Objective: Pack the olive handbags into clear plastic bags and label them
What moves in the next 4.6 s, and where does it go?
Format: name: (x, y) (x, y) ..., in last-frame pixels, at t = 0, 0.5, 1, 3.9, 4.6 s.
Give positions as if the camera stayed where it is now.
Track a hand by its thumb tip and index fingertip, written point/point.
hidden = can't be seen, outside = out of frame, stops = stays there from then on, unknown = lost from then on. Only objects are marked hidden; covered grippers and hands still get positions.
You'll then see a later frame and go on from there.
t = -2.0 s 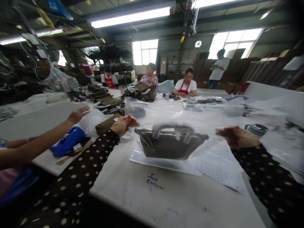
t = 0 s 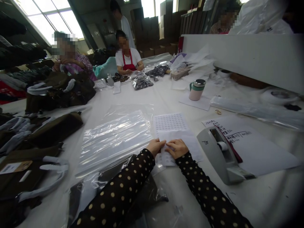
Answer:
olive handbag in clear plastic bag: (126, 193) (126, 193) (126, 193) outside (48, 217)
right hand: (166, 146)/(166, 144) (166, 147)/(166, 145) (166, 150)/(167, 151) unknown

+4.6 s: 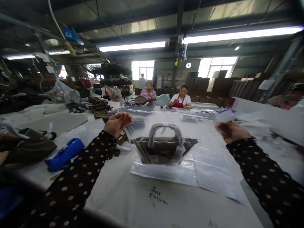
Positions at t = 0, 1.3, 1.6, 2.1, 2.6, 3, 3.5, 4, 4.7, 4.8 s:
olive handbag in clear plastic bag: (165, 149) (169, 178) (168, 179) (169, 171) (164, 168) (165, 168) (171, 172) (170, 173) (175, 168) (174, 169)
left hand: (127, 117)/(128, 119) (159, 167)/(160, 168) (145, 199)/(148, 189) (168, 193)/(166, 179) (172, 192)/(167, 178) (173, 192)/(168, 178) (171, 193)/(169, 179) (172, 197)/(169, 181) outside/(169, 220) (163, 218)/(166, 216)
right hand: (224, 124)/(227, 126) outside outside outside outside outside (217, 192)/(223, 199) (162, 163)/(168, 161) (200, 205)/(195, 203) (200, 203)/(196, 200)

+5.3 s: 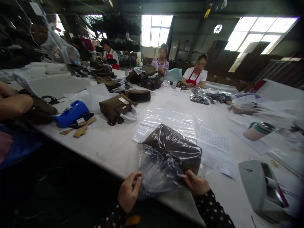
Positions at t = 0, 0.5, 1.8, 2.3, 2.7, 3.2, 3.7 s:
olive handbag in clear plastic bag: (172, 152) (172, 149) (174, 147) (171, 142) (171, 142) (170, 146) (167, 151)
left hand: (144, 180)/(147, 177) (171, 156)/(170, 155) (163, 162)/(164, 151) (160, 160)/(161, 148) (161, 160)/(161, 148) (161, 162)/(159, 148) (162, 163)/(162, 151)
right hand: (182, 174)/(187, 175) (181, 175)/(185, 176) (201, 178)/(199, 176) (295, 195)/(301, 197) (296, 216)/outside (187, 158)/(192, 162) (163, 146)/(168, 138)

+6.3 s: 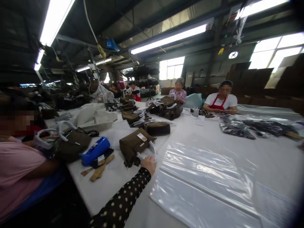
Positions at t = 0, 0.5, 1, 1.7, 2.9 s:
olive handbag with white-wrapped handles: (136, 146) (136, 137) (174, 196) (217, 222) (205, 221)
left hand: (159, 161)/(157, 158) (145, 124)/(145, 126) (182, 148)/(186, 153) (281, 220)/(249, 171) outside

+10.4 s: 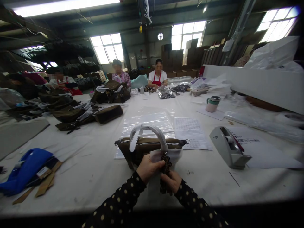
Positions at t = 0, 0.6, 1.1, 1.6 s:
white tissue wrapping sheet: (165, 165) (163, 170) (161, 167) (161, 175)
left hand: (166, 162)/(166, 154) (159, 162)/(157, 160) (158, 167)/(154, 165) (157, 167)/(155, 163)
right hand: (160, 174)/(160, 177) (172, 170)/(172, 165) (166, 171)/(170, 167) (170, 164)/(166, 172)

